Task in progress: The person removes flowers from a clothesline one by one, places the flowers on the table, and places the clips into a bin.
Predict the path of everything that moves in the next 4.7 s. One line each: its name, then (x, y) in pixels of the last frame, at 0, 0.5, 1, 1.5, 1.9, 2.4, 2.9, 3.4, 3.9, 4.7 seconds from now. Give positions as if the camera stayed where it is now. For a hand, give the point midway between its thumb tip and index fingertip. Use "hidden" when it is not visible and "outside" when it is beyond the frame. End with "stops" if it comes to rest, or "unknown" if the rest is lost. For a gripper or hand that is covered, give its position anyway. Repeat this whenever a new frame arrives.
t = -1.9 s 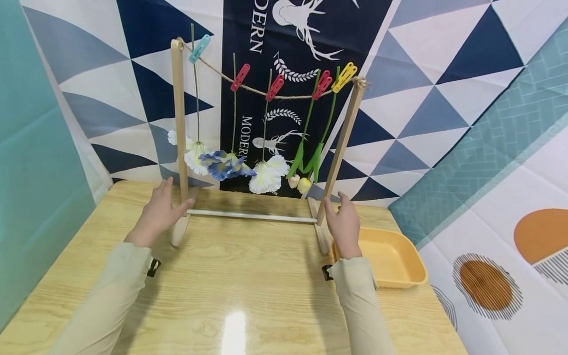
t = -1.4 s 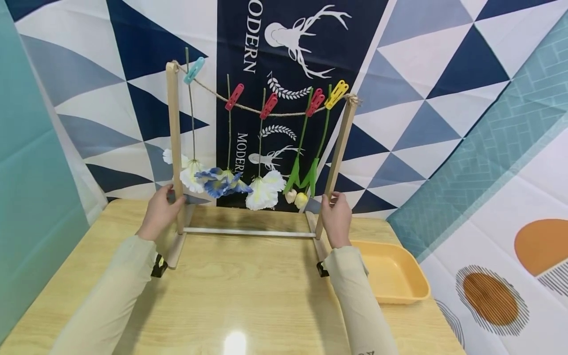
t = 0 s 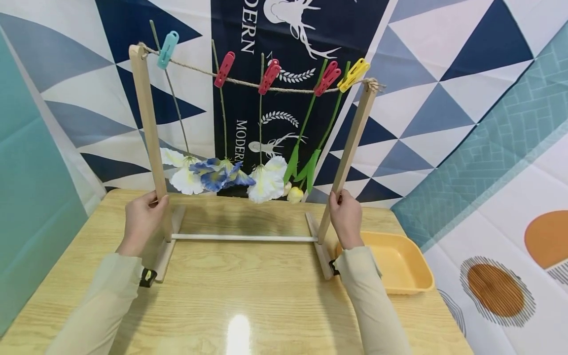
white artificial flower: (186, 150) (176, 154) (171, 155) (171, 155) (171, 155) (171, 155) (175, 159) stops
blue artificial flower: (225, 159) (216, 170) (206, 176) stops
white artificial flower: (264, 165) (258, 176) (253, 182) stops
light blue clothespin: (168, 49) (166, 57) (165, 58) (165, 58) (165, 58) (165, 58) (163, 59) (164, 61) stops
red clothespin: (225, 69) (219, 88) (212, 92) stops
red clothespin: (269, 77) (263, 97) (258, 103) stops
left hand: (175, 194) (174, 197) (172, 194) (166, 159) (187, 131) (185, 112) stops
right hand: (342, 194) (339, 198) (342, 194) (344, 160) (302, 127) (234, 69) (178, 46) (175, 44) (175, 49) (173, 50)

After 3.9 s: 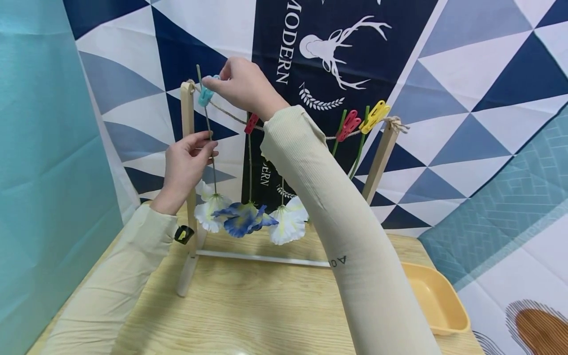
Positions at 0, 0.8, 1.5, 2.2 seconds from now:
white artificial flower: (214, 179) (215, 179) (213, 182) (197, 193)
light blue clothespin: (208, 92) (208, 92) (212, 91) (231, 66)
left hand: (224, 138) (223, 137) (223, 139) (215, 156)
right hand: (222, 81) (220, 82) (224, 79) (251, 56)

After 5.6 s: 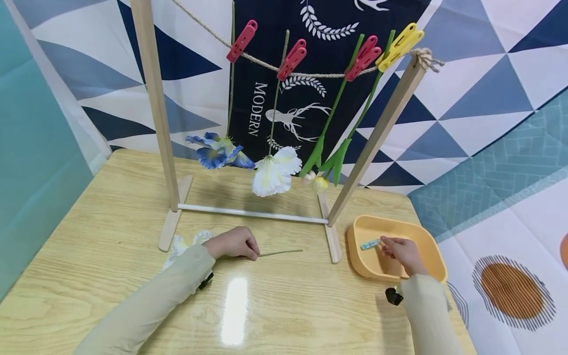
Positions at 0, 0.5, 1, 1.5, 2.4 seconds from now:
white artificial flower: (190, 253) (191, 252) (186, 252) (196, 266) (196, 266)
left hand: (267, 258) (267, 257) (262, 257) (247, 212) (241, 95)
right hand: (390, 240) (400, 217) (387, 203) (355, 182) (270, 27)

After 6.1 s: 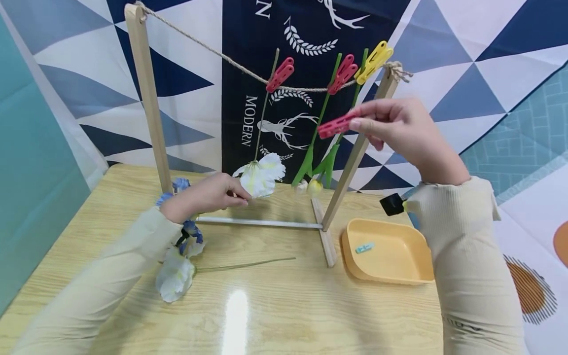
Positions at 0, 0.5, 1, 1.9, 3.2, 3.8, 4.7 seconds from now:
blue artificial flower: (189, 217) (202, 228) (197, 248) (191, 249) (190, 258) (194, 262) (194, 262)
red clothespin: (337, 125) (364, 187) (371, 228) (359, 242) (356, 245) stops
left hand: (258, 204) (266, 232) (253, 251) (246, 254) (249, 254) (248, 238) (269, 128)
right hand: (358, 121) (384, 184) (388, 227) (371, 242) (376, 225) (359, 192) (296, 62)

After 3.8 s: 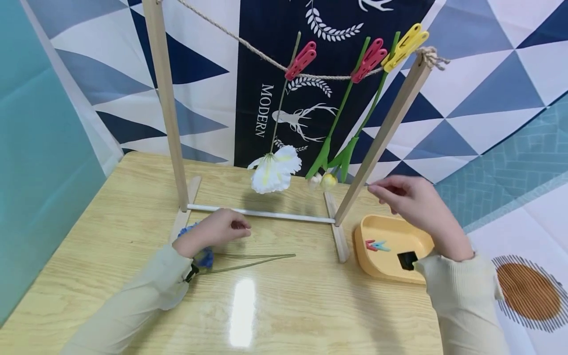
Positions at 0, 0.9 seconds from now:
left hand: (259, 232) (285, 119)
right hand: (380, 189) (319, 46)

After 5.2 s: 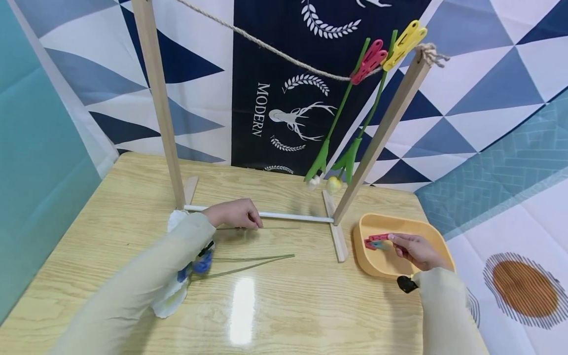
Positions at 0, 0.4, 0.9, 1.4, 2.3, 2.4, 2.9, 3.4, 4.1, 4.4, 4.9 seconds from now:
white artificial flower: (193, 222) (199, 219) (201, 217) (203, 216) (216, 226) stops
left hand: (268, 227) (268, 233) (266, 231) (266, 230) (265, 228) (265, 225) (276, 201) (299, 162) (332, 135) (342, 131) (343, 134)
right hand: (397, 239) (389, 239) (384, 237) (389, 232) (407, 192) (410, 186) (430, 146) (418, 90) (385, 46) stops

